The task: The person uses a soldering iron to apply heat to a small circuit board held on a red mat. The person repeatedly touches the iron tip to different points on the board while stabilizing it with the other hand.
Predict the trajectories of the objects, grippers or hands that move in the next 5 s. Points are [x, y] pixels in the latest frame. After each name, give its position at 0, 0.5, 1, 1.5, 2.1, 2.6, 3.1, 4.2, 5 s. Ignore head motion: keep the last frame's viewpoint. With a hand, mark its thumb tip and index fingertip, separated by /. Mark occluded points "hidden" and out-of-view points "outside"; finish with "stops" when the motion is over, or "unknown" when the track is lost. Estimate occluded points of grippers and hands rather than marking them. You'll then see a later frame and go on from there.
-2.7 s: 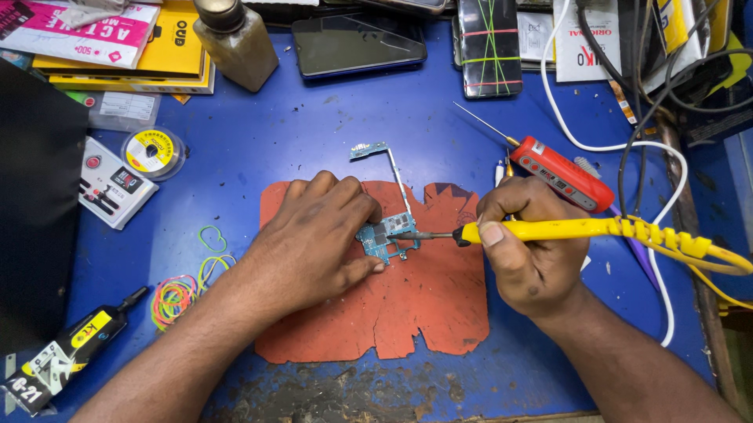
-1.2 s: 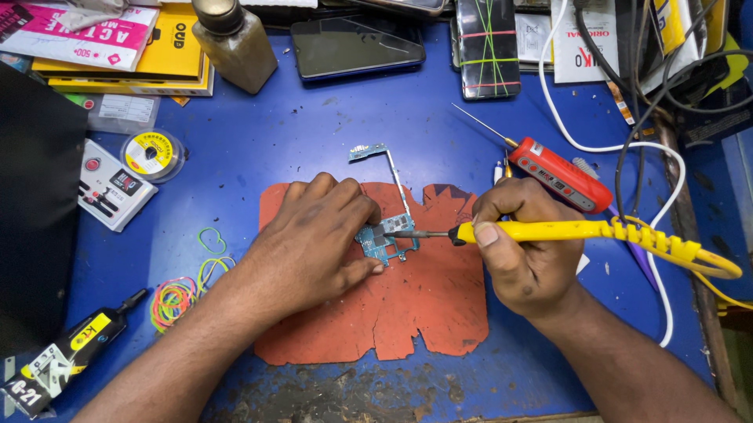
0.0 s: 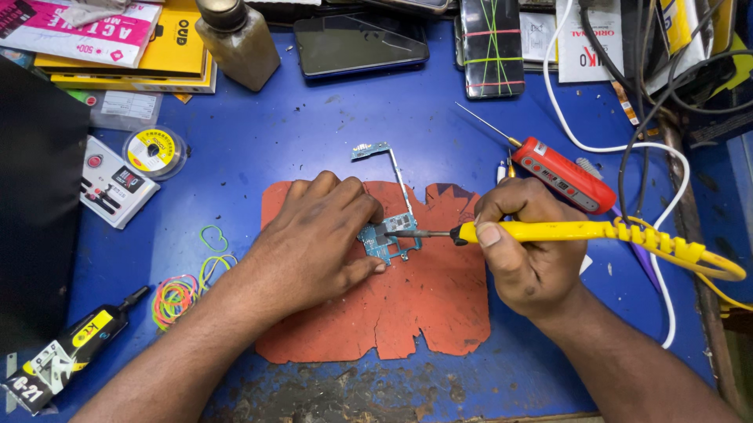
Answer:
left hand: [378, 275]/[371, 222] [377, 275]/[372, 222] [383, 271]/[377, 222] [381, 273]/[376, 222] [383, 265]/[379, 215] [373, 261]/[378, 216] stops

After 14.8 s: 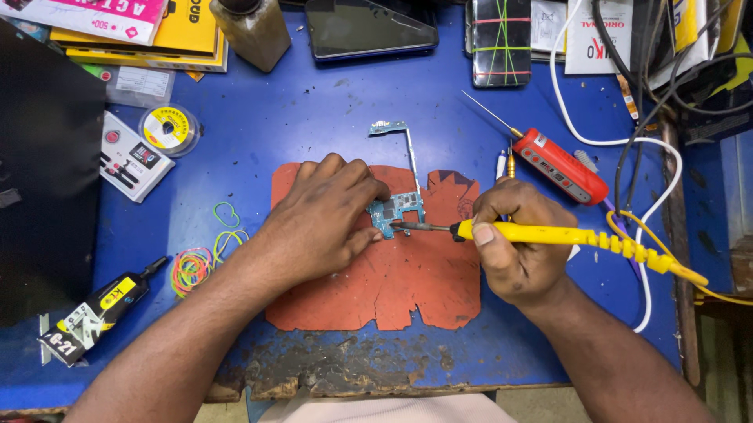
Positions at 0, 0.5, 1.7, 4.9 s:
yellow soldering iron: [544, 234] [544, 234] [543, 235] [537, 190]
small blue circuit board: [395, 211] [395, 212] [394, 212] [423, 195]
left hand: [378, 243]/[384, 198] [378, 242]/[383, 198] [376, 242]/[383, 198] [409, 210]/[410, 185]
right hand: [480, 220]/[487, 220] [482, 219]/[486, 220] [480, 221]/[486, 222] [512, 159]/[514, 163]

